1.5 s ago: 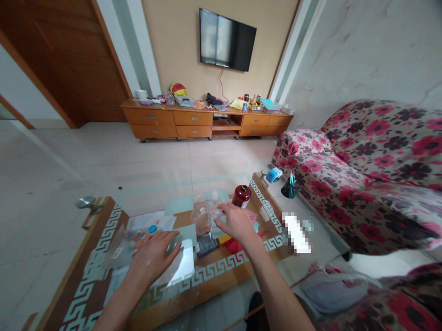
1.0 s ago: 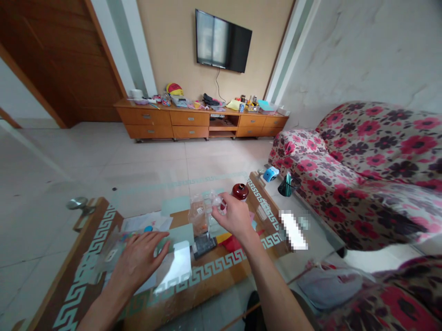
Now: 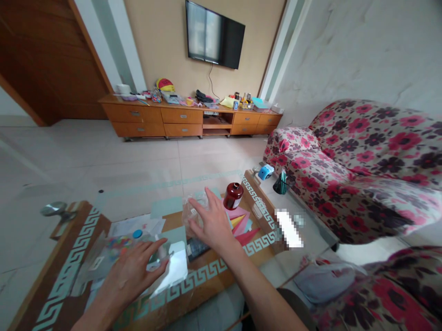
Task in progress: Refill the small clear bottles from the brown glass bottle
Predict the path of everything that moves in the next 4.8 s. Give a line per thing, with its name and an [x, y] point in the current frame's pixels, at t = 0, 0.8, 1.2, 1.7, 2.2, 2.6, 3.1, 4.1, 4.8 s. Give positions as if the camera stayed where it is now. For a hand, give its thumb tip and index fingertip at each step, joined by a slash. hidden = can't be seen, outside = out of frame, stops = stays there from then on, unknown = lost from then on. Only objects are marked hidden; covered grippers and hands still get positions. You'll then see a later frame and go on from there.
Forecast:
brown glass bottle: [233, 196] [233, 196] [233, 196] [233, 196] [233, 196] [233, 196] [233, 196] [232, 198] [213, 194]
white pump cap: [155, 260] hidden hidden hidden hidden hidden hidden [169, 233] [169, 233]
white pump cap: [192, 211] [192, 211] [193, 212] [188, 217] [172, 232] [172, 230] [170, 231] [175, 229] [175, 229]
left hand: [166, 258]/[167, 239] [165, 257]/[171, 240] [166, 258]/[171, 240] [167, 258]/[173, 240] [168, 258]/[171, 238] [170, 260]/[175, 241] [171, 261]/[178, 245] [172, 261]/[180, 240] [169, 260]/[173, 233]
right hand: [192, 220]/[190, 200] [192, 219]/[201, 197] [195, 214]/[201, 190] [183, 238]/[182, 220] [173, 253]/[172, 227] [174, 260]/[166, 231] [182, 246]/[170, 225] [232, 197]/[237, 180] [211, 203]/[228, 177]

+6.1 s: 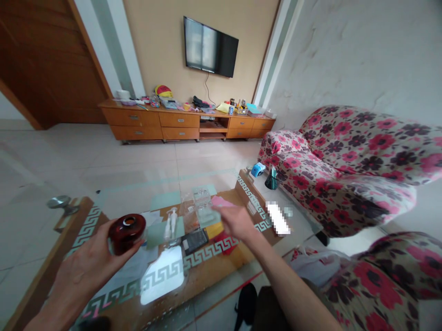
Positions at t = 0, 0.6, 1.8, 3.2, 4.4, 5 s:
brown glass bottle: hidden [132, 231] [143, 231] [153, 227] [143, 235] [144, 233]
small clear square bottle: [206, 213] [206, 213] [206, 213] [203, 212] [201, 208] [185, 208]
right hand: [223, 222]/[213, 210] [280, 215]/[284, 203] [228, 198]/[228, 188] [197, 219]/[198, 199] [201, 214]/[207, 193] [185, 218]/[194, 192]

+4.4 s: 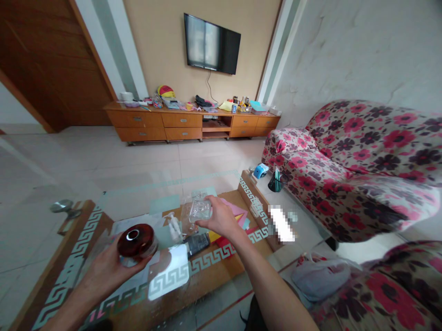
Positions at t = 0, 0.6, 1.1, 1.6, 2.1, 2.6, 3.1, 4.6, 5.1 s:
brown glass bottle: [137, 246] [136, 246] [142, 247] [149, 247] [155, 248] [157, 248] [158, 249] stops
small clear square bottle: [201, 212] [182, 218] [185, 217] [187, 217] [185, 220] [182, 220] stops
left hand: [149, 254]/[141, 235] [144, 258]/[132, 232] [141, 261]/[135, 231] [152, 259]/[144, 233] [160, 260]/[148, 234] [163, 262]/[151, 240] [162, 261]/[152, 239] [164, 261]/[155, 234] [164, 260]/[155, 234]
right hand: [197, 224]/[205, 200] [179, 229]/[189, 202] [188, 226]/[188, 203] [195, 224]/[187, 200] [195, 226]/[181, 207] [195, 229]/[174, 213] stops

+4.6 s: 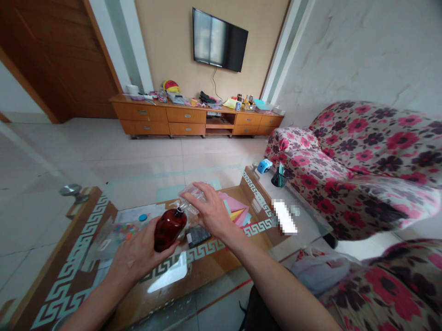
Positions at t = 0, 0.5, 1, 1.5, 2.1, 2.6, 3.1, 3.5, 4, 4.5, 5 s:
right hand: [202, 209]/[183, 195] [201, 209]/[184, 195] [201, 208]/[183, 196] [202, 207]/[183, 196] [201, 209]/[182, 198] [200, 209]/[180, 199] [201, 209]/[179, 200] [200, 210]/[178, 200] [200, 211]/[176, 201] stops

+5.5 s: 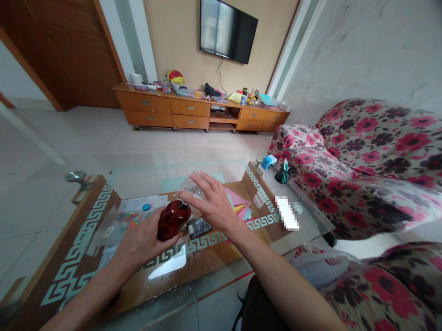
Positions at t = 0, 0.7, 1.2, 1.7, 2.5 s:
right hand: [200, 201]/[178, 193] [199, 203]/[179, 197] [198, 204]/[178, 199] [199, 206]/[175, 205] [200, 206]/[178, 196]

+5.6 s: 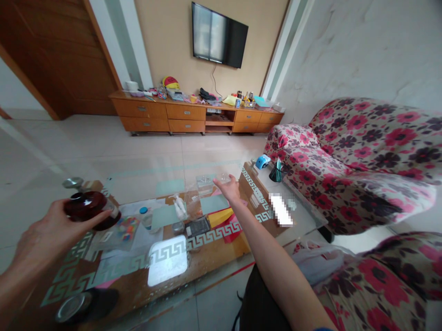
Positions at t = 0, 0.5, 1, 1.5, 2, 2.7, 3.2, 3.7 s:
brown glass bottle: hidden [100, 210] [125, 212] [154, 216] [155, 216] [162, 221] [158, 231] [158, 230]
small clear square bottle: [193, 201] [193, 201] [193, 201] [189, 201] [192, 193] [186, 194] [182, 198] [180, 198]
right hand: [215, 180]/[231, 176] [198, 192]/[202, 173] [193, 193]/[198, 178] [182, 207]/[188, 183] [186, 205]/[196, 185] [186, 204]/[187, 181] [190, 206]/[175, 189] [189, 205]/[171, 190]

